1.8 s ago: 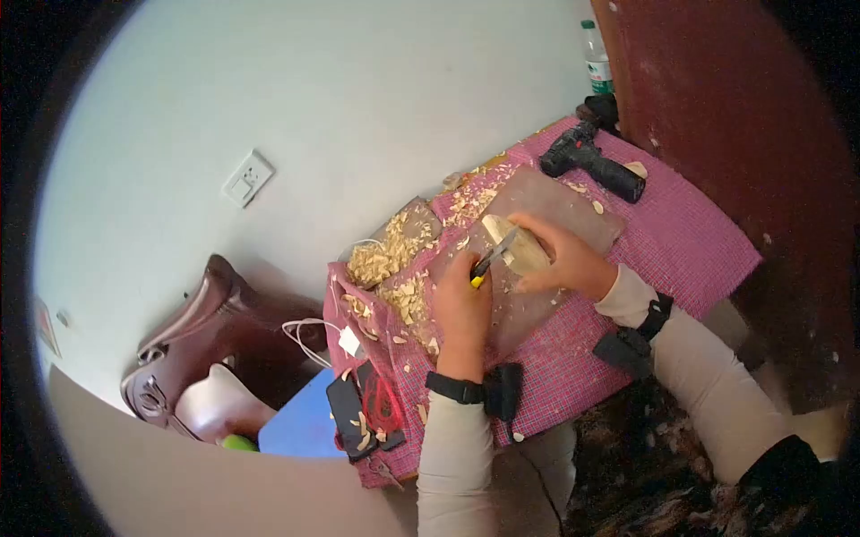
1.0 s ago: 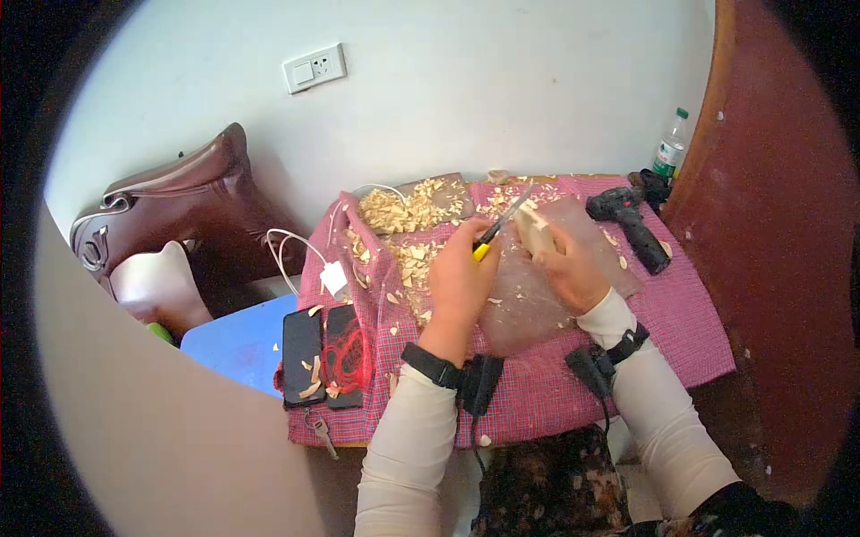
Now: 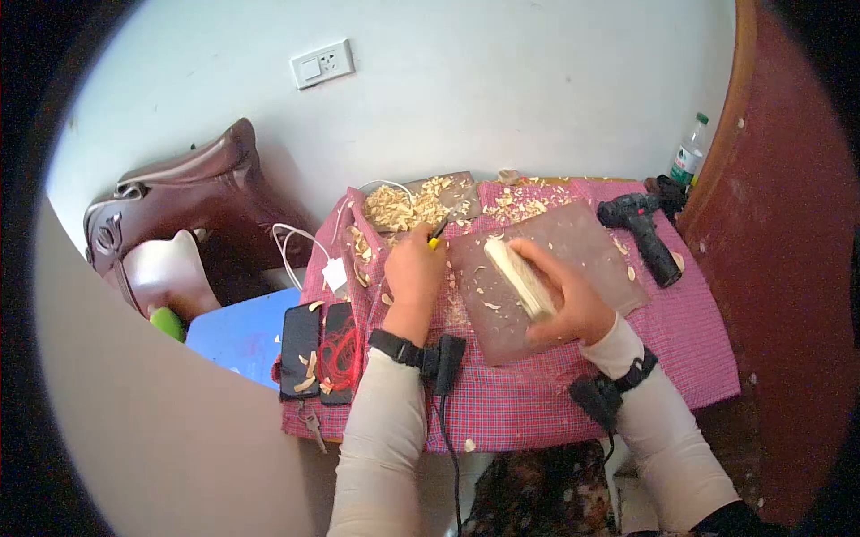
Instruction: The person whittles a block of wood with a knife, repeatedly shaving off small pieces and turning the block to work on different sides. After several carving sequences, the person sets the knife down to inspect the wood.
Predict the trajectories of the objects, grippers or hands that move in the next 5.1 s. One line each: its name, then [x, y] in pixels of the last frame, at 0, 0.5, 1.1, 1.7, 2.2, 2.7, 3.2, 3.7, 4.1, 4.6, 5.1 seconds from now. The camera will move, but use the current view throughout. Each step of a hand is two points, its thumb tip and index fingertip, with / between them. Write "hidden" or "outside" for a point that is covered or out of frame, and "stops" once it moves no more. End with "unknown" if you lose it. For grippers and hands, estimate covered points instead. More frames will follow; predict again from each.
yellow utility knife: [435, 236] [493, 261] [485, 251] [483, 248] [470, 244] [485, 252] [461, 239] [486, 255] [476, 247] [471, 245] [481, 253]
pale wood block: [520, 278] [533, 245] [535, 246] [533, 255] [548, 244] [531, 255] [531, 261] [531, 255] [532, 261] [536, 264] [537, 254]
left hand: [439, 238]/[431, 237] [498, 263]/[491, 250] [487, 253]/[481, 244] [478, 244]/[472, 239] [469, 242]/[463, 235] [482, 252]/[478, 243] [460, 244]/[454, 233] [484, 256]/[480, 247] [469, 246]/[463, 244] [464, 244]/[459, 241] [482, 256]/[476, 244]
right hand: [524, 325]/[515, 240] [523, 292]/[533, 222] [525, 295]/[531, 223] [526, 304]/[527, 232] [544, 301]/[536, 217] [529, 304]/[518, 240] [525, 317]/[523, 232] [519, 303]/[529, 229] [526, 314]/[528, 234] [532, 316]/[527, 236] [526, 295]/[545, 217]

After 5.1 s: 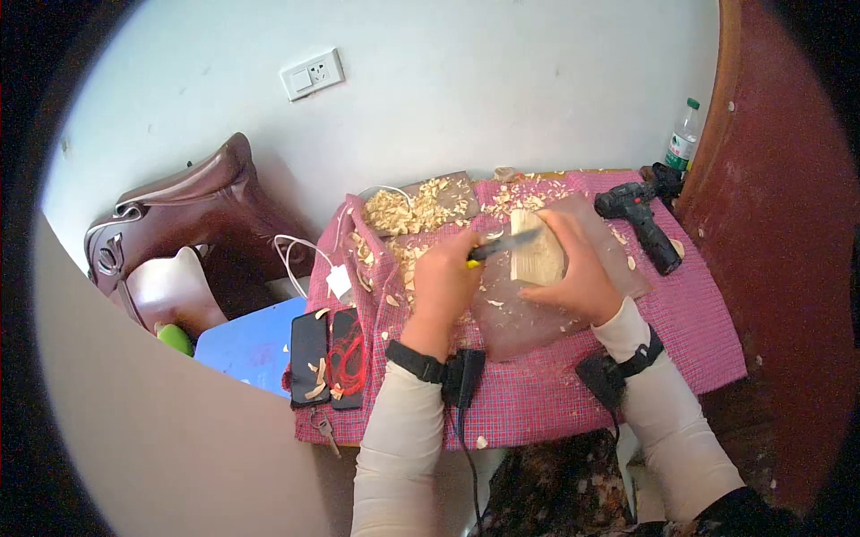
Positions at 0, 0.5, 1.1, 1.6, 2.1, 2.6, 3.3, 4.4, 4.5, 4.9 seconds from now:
yellow utility knife: [481, 252] [482, 255] [468, 247] [457, 247] [488, 257] [439, 243] [494, 258] [476, 247] stops
pale wood block: [536, 250] [537, 252] [539, 258] [540, 259] [541, 241] [512, 309] [539, 243] [530, 254] [535, 256] [545, 255]
left hand: [482, 255]/[475, 244] [476, 260]/[470, 247] [460, 252]/[454, 243] [451, 245]/[448, 236] [493, 257]/[488, 247] [442, 248]/[436, 241] [493, 257]/[490, 246] [469, 249]/[465, 244] stops
right hand: [527, 291]/[542, 213] [527, 294]/[541, 219] [532, 304]/[538, 224] [541, 321]/[538, 232] [528, 291]/[539, 214] [524, 354]/[506, 259] [530, 294]/[538, 221] [531, 306]/[522, 229] [535, 306]/[524, 228] [548, 309]/[534, 229]

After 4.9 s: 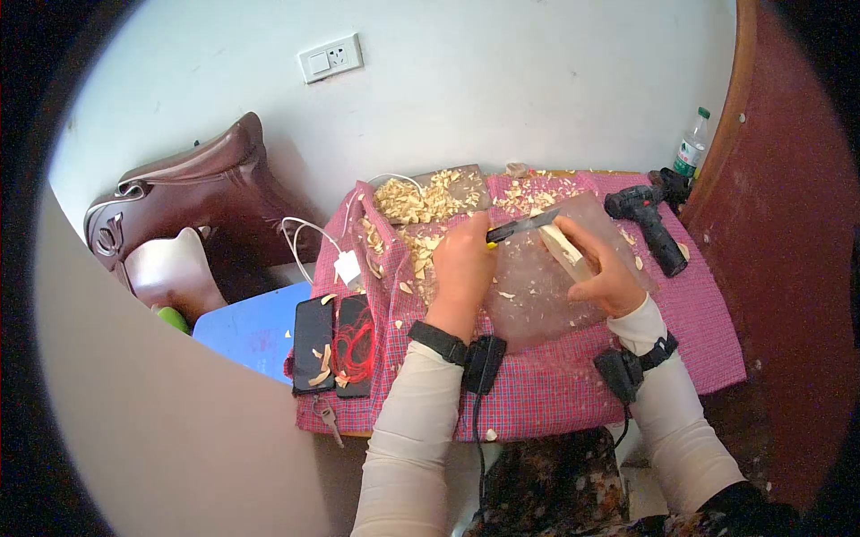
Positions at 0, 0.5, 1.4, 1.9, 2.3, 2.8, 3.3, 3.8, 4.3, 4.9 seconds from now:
yellow utility knife: [497, 235] [510, 245] [494, 239] [500, 241] [469, 233] [507, 248] [454, 230] [496, 241] [497, 241] [484, 236]
left hand: [487, 235]/[482, 229] [508, 248]/[503, 237] [496, 240]/[489, 230] [495, 242]/[490, 234] [465, 236]/[458, 233] [502, 254]/[501, 236] [455, 232]/[445, 226] [484, 246]/[484, 237] [497, 243]/[492, 230] [478, 241]/[474, 233]
right hand: [565, 301]/[552, 222] [555, 288]/[559, 212] [556, 295]/[551, 214] [560, 297]/[548, 224] [575, 320]/[548, 232] [542, 289]/[555, 215] [550, 303]/[557, 223] [547, 293]/[561, 220] [547, 296]/[563, 219] [552, 325]/[559, 238]

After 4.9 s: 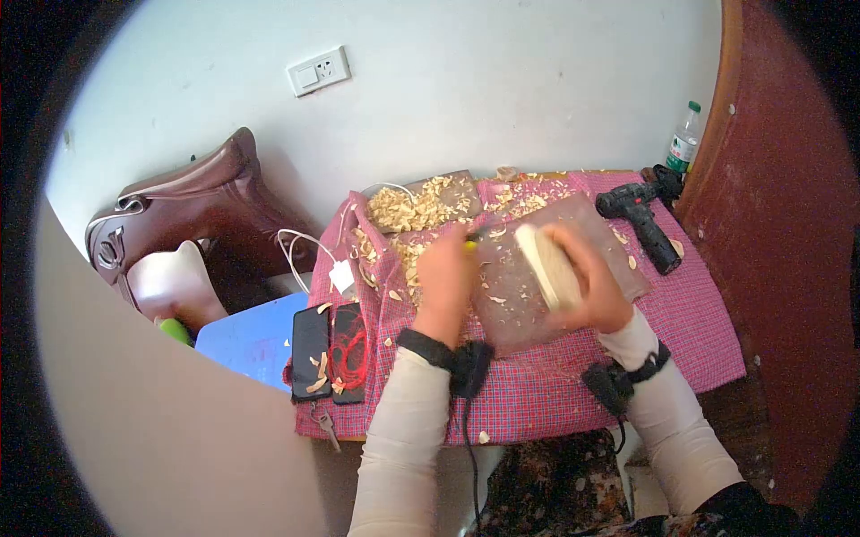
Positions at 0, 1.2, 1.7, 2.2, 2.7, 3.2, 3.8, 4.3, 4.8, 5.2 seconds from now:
yellow utility knife: [472, 242] [474, 239] [488, 244] [468, 237] [472, 243] [508, 261] [508, 265] [482, 249] [453, 242] [495, 257]
pale wood block: [547, 267] [559, 235] [541, 258] [559, 244] [552, 245] [549, 239] [543, 247] [543, 261] [540, 260] [540, 255]
left hand: [467, 247]/[462, 239] [481, 237]/[471, 230] [481, 249]/[477, 239] [468, 242]/[459, 237] [486, 241]/[481, 237] [510, 263]/[503, 256] [511, 270]/[506, 261] [476, 255]/[473, 247] [455, 245]/[448, 237] [494, 263]/[491, 251]
right hand: [538, 328]/[543, 241] [559, 288]/[552, 213] [533, 308]/[533, 230] [588, 265]/[540, 219] [593, 251]/[532, 231] [554, 271]/[542, 219] [539, 286]/[539, 222] [546, 307]/[532, 232] [546, 312]/[529, 234] [536, 300]/[540, 226]

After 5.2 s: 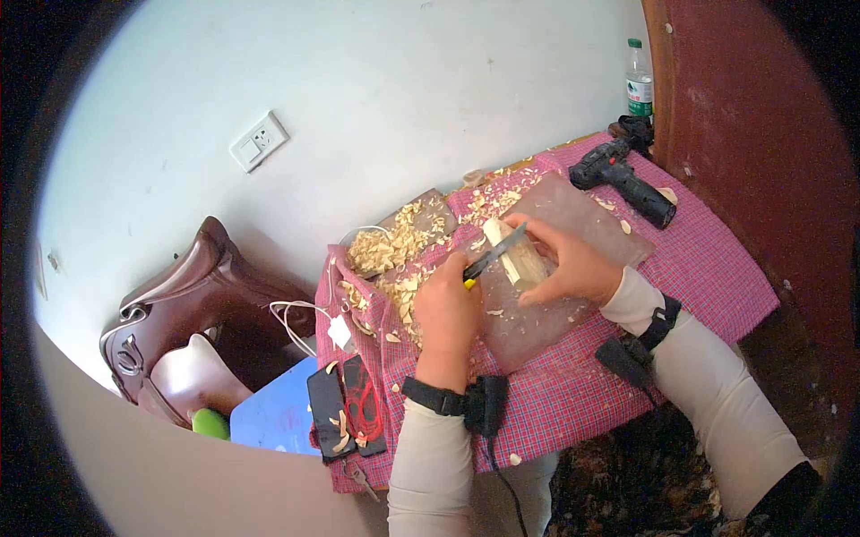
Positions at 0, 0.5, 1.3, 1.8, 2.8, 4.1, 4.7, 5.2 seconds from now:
yellow utility knife: [473, 271] [416, 270] [409, 267] [471, 266] [447, 264] [465, 267] [478, 271] [404, 266]
pale wood block: [516, 255] [521, 290] [511, 279] [513, 260] [513, 255] [516, 266] [518, 248] [506, 291]
left hand: [474, 278]/[467, 267] [429, 277]/[419, 271] [424, 272]/[417, 267] [470, 270]/[463, 261] [444, 265]/[434, 260] [460, 272]/[455, 263] [479, 270]/[470, 266] [411, 264]/[401, 264]
right hand: [524, 305]/[508, 224] [544, 339]/[496, 251] [542, 337]/[492, 247] [524, 306]/[500, 233] [529, 314]/[503, 227] [525, 314]/[509, 231] [526, 300]/[510, 217] [534, 357]/[492, 264]

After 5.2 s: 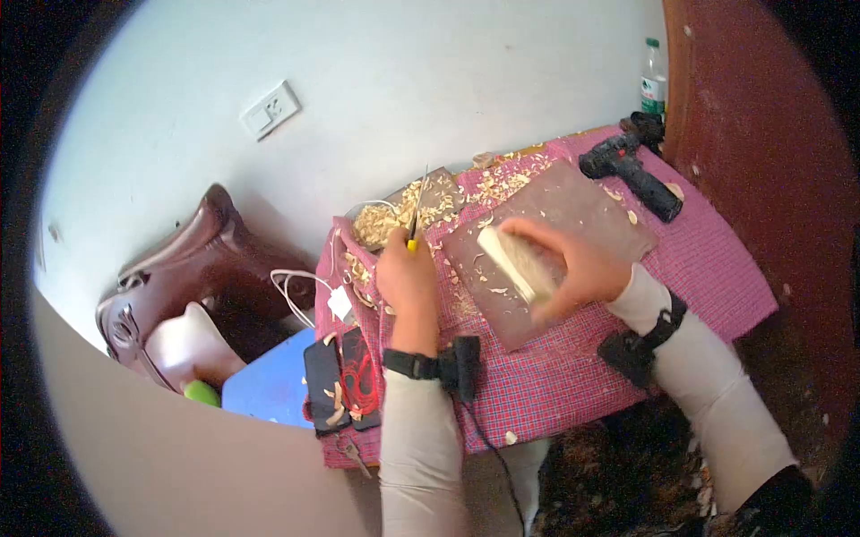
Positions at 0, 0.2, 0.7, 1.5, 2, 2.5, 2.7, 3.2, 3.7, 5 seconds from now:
yellow utility knife: [411, 238] [435, 237] [456, 239] [454, 242] [448, 243] [458, 244] [455, 244] [451, 242] [449, 241] [486, 240]
pale wood block: [515, 264] [528, 228] [530, 224] [527, 222] [530, 221] [526, 222] [525, 223] [518, 223] [518, 231] [523, 218]
left hand: [419, 236]/[409, 236] [463, 218]/[470, 229] [494, 235]/[493, 233] [476, 221]/[481, 235] [477, 227]/[482, 234] [490, 232]/[489, 231] [489, 233]/[490, 227] [480, 226]/[478, 230] [477, 224]/[481, 225] [485, 249]/[482, 228]
right hand: [539, 332]/[502, 237] [526, 270]/[534, 189] [530, 242]/[543, 185] [545, 227]/[551, 212] [536, 228]/[543, 203] [535, 227]/[534, 202] [533, 231]/[534, 204] [549, 199]/[520, 203] [535, 259]/[507, 214] [534, 261]/[522, 192]

